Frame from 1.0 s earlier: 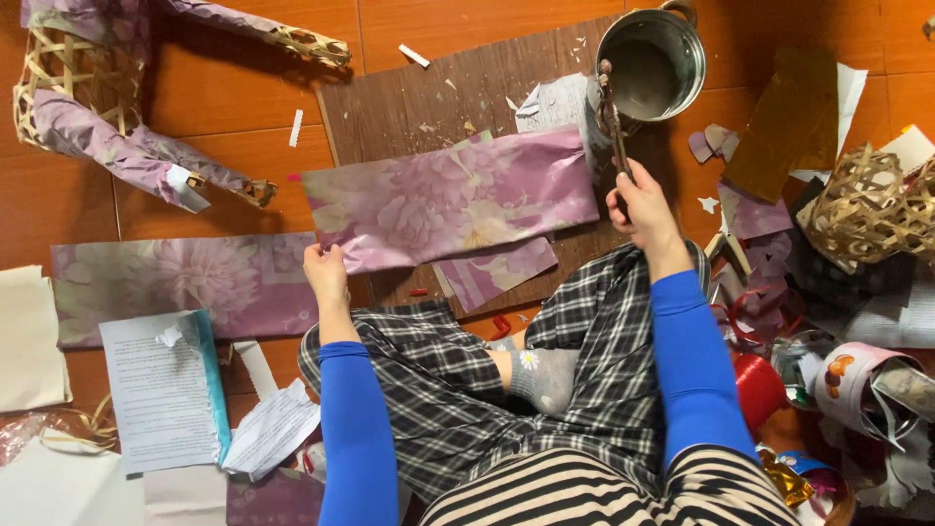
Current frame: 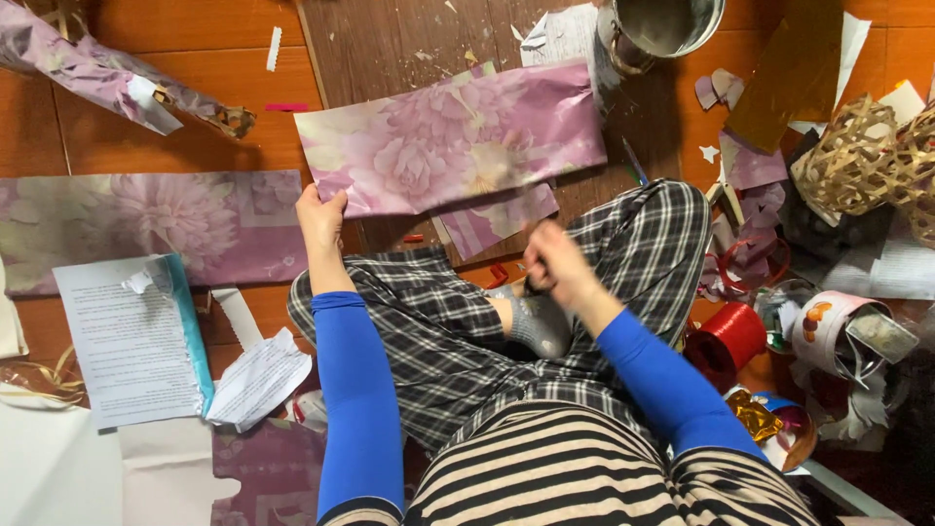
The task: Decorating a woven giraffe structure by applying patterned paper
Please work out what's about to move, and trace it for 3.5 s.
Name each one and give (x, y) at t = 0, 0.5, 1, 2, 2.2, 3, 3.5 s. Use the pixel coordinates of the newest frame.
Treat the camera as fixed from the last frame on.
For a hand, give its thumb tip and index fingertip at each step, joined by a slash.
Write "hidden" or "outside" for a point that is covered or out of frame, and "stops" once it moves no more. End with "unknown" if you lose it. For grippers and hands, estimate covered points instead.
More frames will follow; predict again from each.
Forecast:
wooden glue brush: (527, 219) (588, 120) (374, 164) (497, 229) (486, 183) (573, 134) (587, 144)
left hand: (347, 192)/(338, 187) (342, 200)/(335, 195) (345, 200)/(337, 194) (320, 192)/(325, 191) (323, 191)/(325, 189) (336, 188)/(329, 187) (328, 193)/(322, 191)
right hand: (537, 222)/(536, 229) (581, 178)/(587, 148) (430, 187)/(397, 165) (526, 257)/(519, 240) (504, 231)/(497, 203) (599, 195)/(596, 157) (587, 210)/(600, 172)

